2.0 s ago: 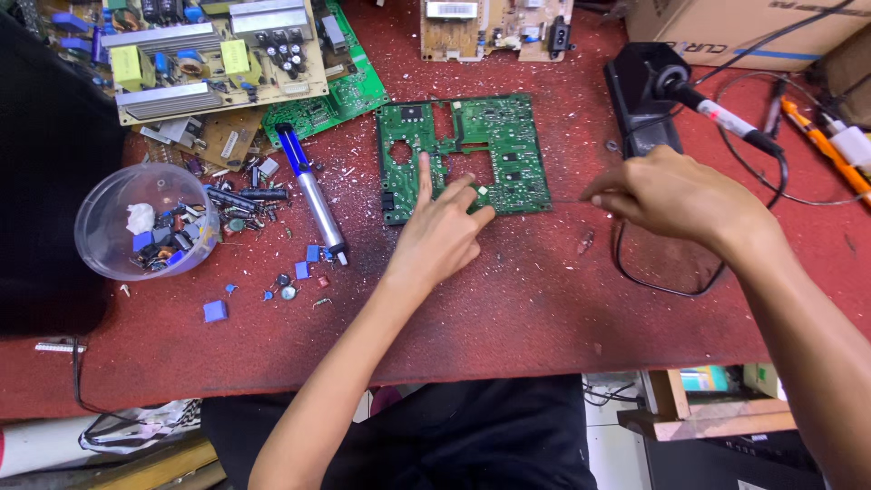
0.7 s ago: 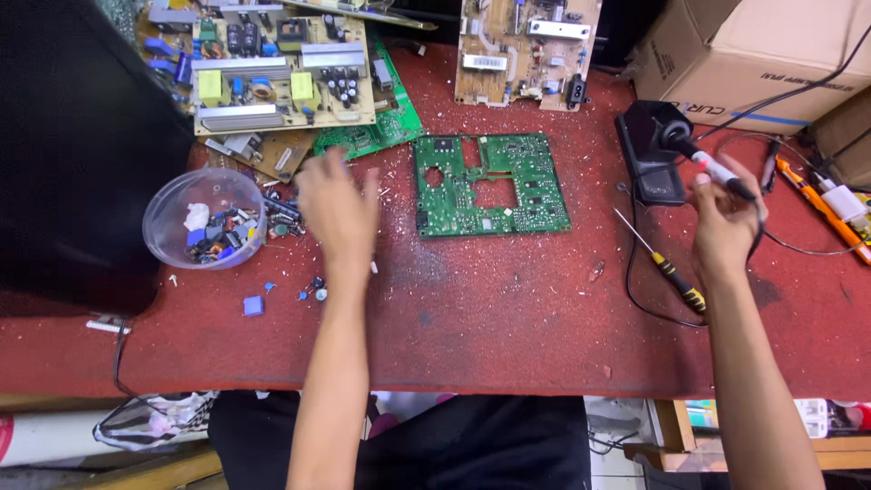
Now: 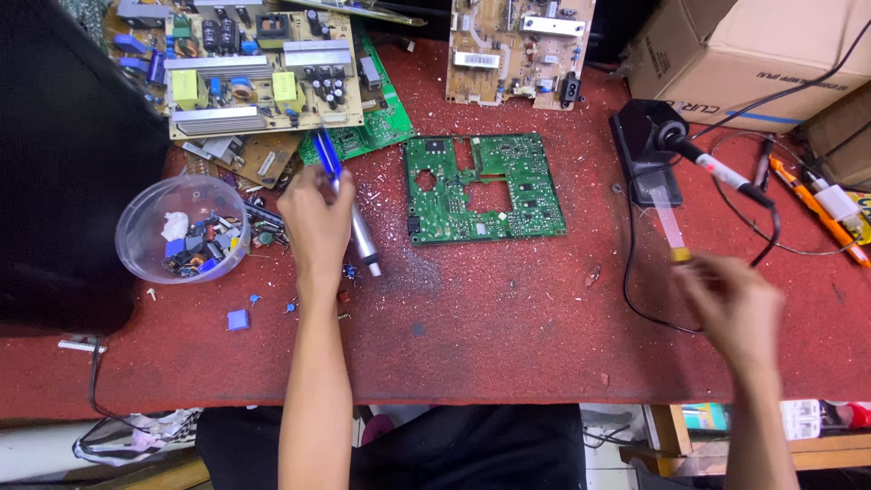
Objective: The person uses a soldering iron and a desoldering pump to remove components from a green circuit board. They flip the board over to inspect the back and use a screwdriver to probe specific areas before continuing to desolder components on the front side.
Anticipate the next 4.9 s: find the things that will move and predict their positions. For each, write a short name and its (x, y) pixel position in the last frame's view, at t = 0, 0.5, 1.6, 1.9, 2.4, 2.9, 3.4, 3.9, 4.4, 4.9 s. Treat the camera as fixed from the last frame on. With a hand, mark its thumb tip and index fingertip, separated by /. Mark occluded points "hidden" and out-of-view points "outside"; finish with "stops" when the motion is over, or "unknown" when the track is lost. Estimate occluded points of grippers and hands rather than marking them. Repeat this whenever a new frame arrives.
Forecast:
blue and silver desoldering pump: (346, 200) (400, 184) (458, 193) (459, 190) (463, 192) (463, 193) (460, 194) (448, 191) stops
white and black soldering iron: (717, 169) (717, 169) (742, 204) (706, 200) (675, 213) stops
yellow and black screwdriver: (679, 255) (773, 262) stops
left hand: (346, 173)/(332, 167) (400, 175)/(385, 158) (458, 201)/(454, 181) (463, 202)/(453, 182) (468, 202)/(454, 181) (468, 204)/(455, 182) (465, 204)/(453, 186) (456, 196)/(443, 183) stops
right hand: (679, 276)/(688, 258) (853, 265)/(849, 245) (785, 207)/(760, 202) (696, 194)/(697, 189) (665, 206)/(660, 206) (661, 210)/(660, 208) (661, 215)/(665, 213) stops

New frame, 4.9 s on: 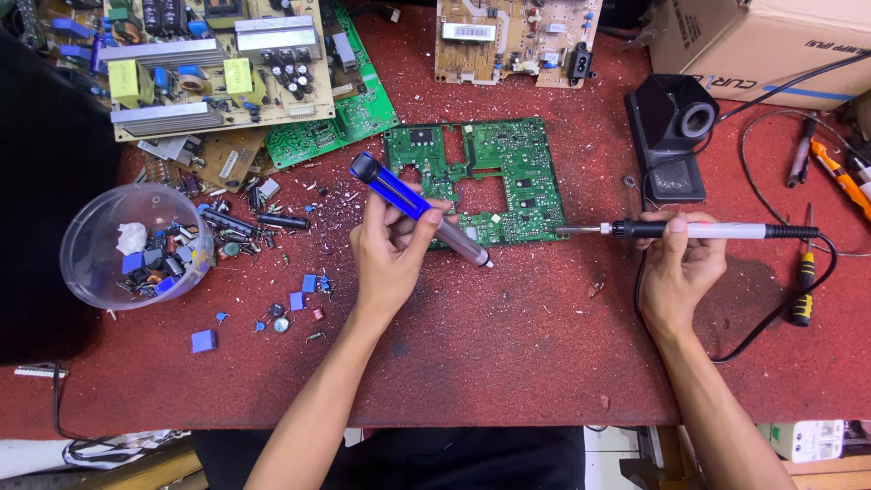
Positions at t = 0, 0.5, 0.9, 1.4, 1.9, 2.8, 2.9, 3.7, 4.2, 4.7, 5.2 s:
blue and silver desoldering pump: (423, 212) (420, 215) (421, 216) (384, 204) (370, 226) (382, 230) (386, 231) (513, 166) (476, 165) (480, 173) (483, 177)
white and black soldering iron: (697, 230) (699, 236) (699, 236) (699, 232) (701, 241) (697, 233) (697, 233) (699, 237) (681, 240) (683, 244) (706, 230)
left hand: (435, 213)/(416, 195) (438, 213)/(416, 196) (436, 211)/(406, 190) (388, 194)/(379, 167) (278, 194)/(355, 231) (369, 214)/(357, 216) (377, 218)/(373, 213) (541, 190)/(525, 138) (503, 185)/(486, 146) (506, 195)/(488, 152) (509, 198)/(493, 159)
right hand: (681, 221)/(683, 224) (678, 225)/(681, 228) (678, 226)/(683, 228) (681, 222)/(682, 226) (676, 230)/(684, 231) (678, 224)/(681, 225) (680, 222)/(683, 225) (674, 225)/(678, 224) (632, 227)/(644, 228) (628, 231)/(642, 232) (688, 215)/(689, 217)

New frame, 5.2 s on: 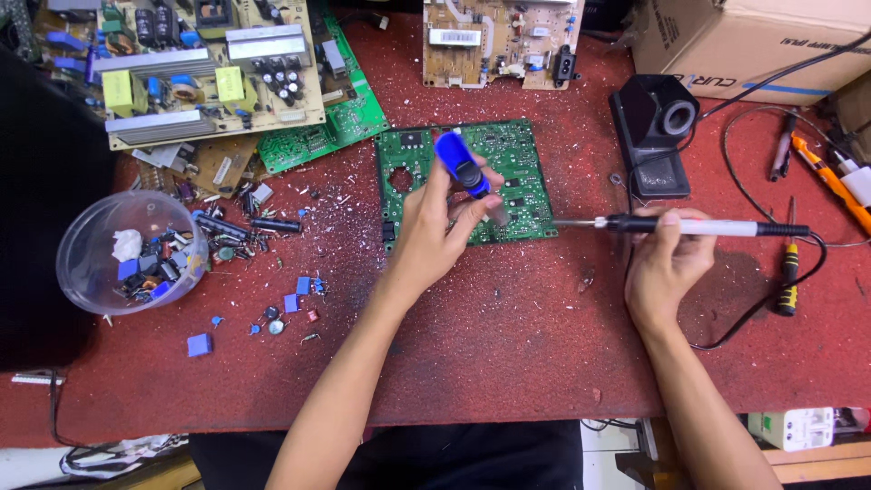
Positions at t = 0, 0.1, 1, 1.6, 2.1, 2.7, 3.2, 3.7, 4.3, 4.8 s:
blue and silver desoldering pump: (471, 178) (474, 180) (521, 198) (411, 158) (417, 158) (403, 156) (367, 147) (339, 144) (294, 147) (287, 153)
white and black soldering iron: (691, 226) (693, 225) (696, 226) (681, 226) (681, 215) (657, 284) (679, 255) (677, 257) (639, 306) (675, 274)
left hand: (497, 198)/(480, 161) (497, 198)/(485, 163) (539, 223)/(536, 189) (435, 162)/(411, 137) (441, 164)/(417, 138) (425, 155)/(396, 138) (387, 139)/(353, 122) (354, 134)/(323, 126) (310, 127)/(276, 119) (292, 135)/(271, 124)
right hand: (673, 212)/(674, 214) (681, 214)/(682, 219) (683, 214)/(685, 219) (667, 215)/(668, 219) (653, 205)/(657, 209) (612, 263)/(626, 263) (659, 242)/(664, 246) (652, 240)/(658, 247) (600, 279)/(618, 283) (650, 255)/(658, 257)

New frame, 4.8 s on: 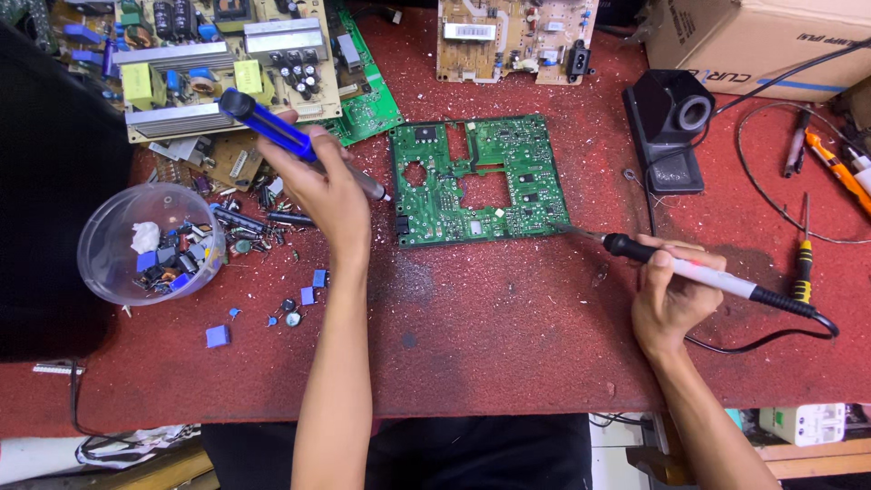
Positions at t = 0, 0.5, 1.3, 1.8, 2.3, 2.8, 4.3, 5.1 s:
blue and silver desoldering pump: (306, 147) (310, 146) (305, 151) (344, 139) (407, 146) (526, 194) (448, 161) (446, 159)
white and black soldering iron: (691, 269) (687, 258) (680, 190) (685, 176) (724, 231) (734, 233) (706, 229) (698, 218)
left hand: (312, 130)/(291, 118) (315, 129)/(302, 116) (239, 132)/(307, 143) (338, 119)/(317, 131) (440, 164)/(407, 126) (541, 212)/(531, 177) (469, 171)/(442, 145) (467, 170)/(441, 143)
right hand: (666, 250)/(674, 253) (661, 241)/(667, 243) (638, 191)/(643, 188) (644, 175)/(638, 180) (713, 218)/(712, 222) (723, 218)/(720, 223) (688, 217)/(687, 222) (681, 208)/(682, 209)

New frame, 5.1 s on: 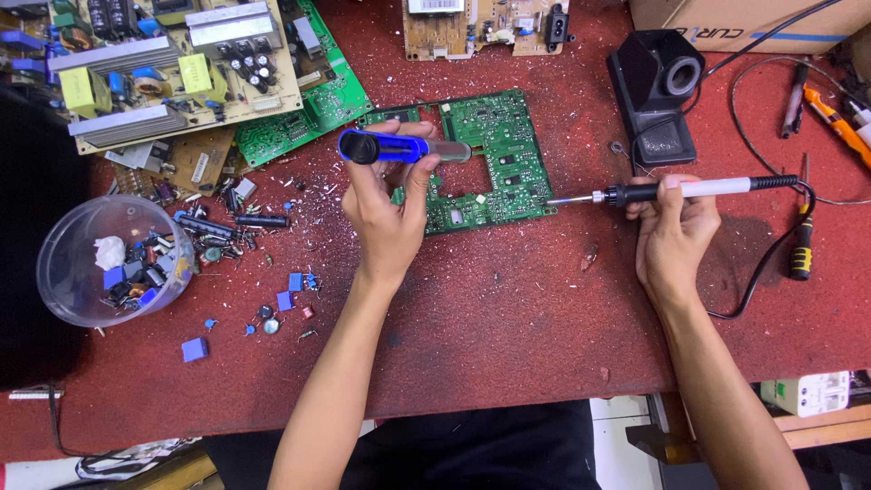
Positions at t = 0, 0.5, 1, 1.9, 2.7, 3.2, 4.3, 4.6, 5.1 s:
blue and silver desoldering pump: (406, 148) (399, 147) (291, 144) (302, 152) (446, 165) (502, 164) (368, 139) (364, 141) (319, 147)
white and black soldering iron: (687, 189) (676, 164) (678, 153) (676, 159) (669, 152) (689, 150) (673, 153) (679, 148) (636, 166)
left hand: (430, 159)/(398, 131) (425, 156)/(388, 125) (297, 126)/(300, 112) (290, 137)/(253, 154) (482, 178)/(449, 137) (541, 188)/(510, 146) (409, 133)/(351, 123) (393, 134)/(345, 126) (352, 135)/(299, 126)
right hand: (669, 180)/(670, 181) (659, 155)/(657, 159) (662, 146)/(662, 149) (662, 150)/(660, 154) (655, 145)/(652, 148) (675, 141)/(675, 144) (658, 144)/(655, 145) (654, 143)/(653, 146) (586, 188)/(596, 172)

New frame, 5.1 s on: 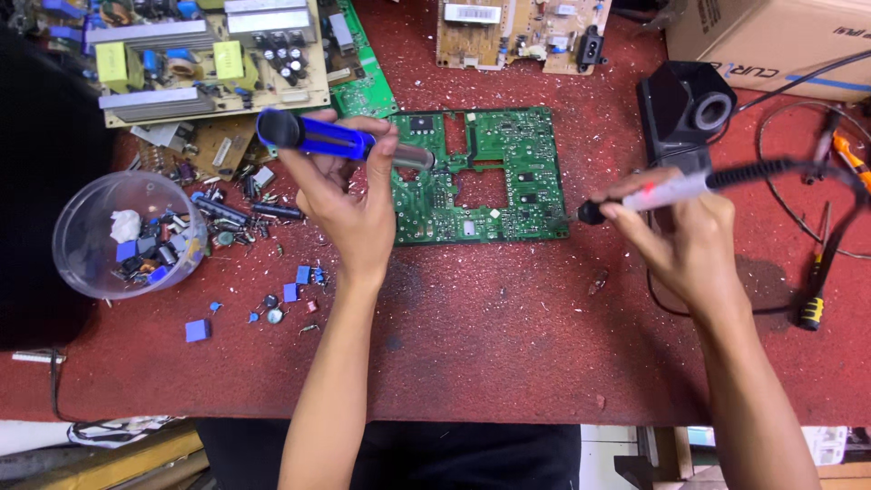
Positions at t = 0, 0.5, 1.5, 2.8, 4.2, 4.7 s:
blue and silver desoldering pump: (348, 143) (265, 133) (300, 143) (517, 196) (433, 170) (434, 170)
white and black soldering iron: (660, 193) (664, 192) (706, 199) (719, 214) (709, 253) (707, 264)
left hand: (382, 134)/(331, 120) (291, 124)/(291, 125) (324, 142)/(299, 111) (538, 212)/(527, 182) (459, 179)/(437, 157) (461, 181)/(437, 156)
right hand: (606, 210)/(618, 194) (612, 204)/(614, 196) (671, 191)/(677, 193) (703, 202)/(701, 205) (687, 238)/(682, 236) (678, 250)/(681, 246)

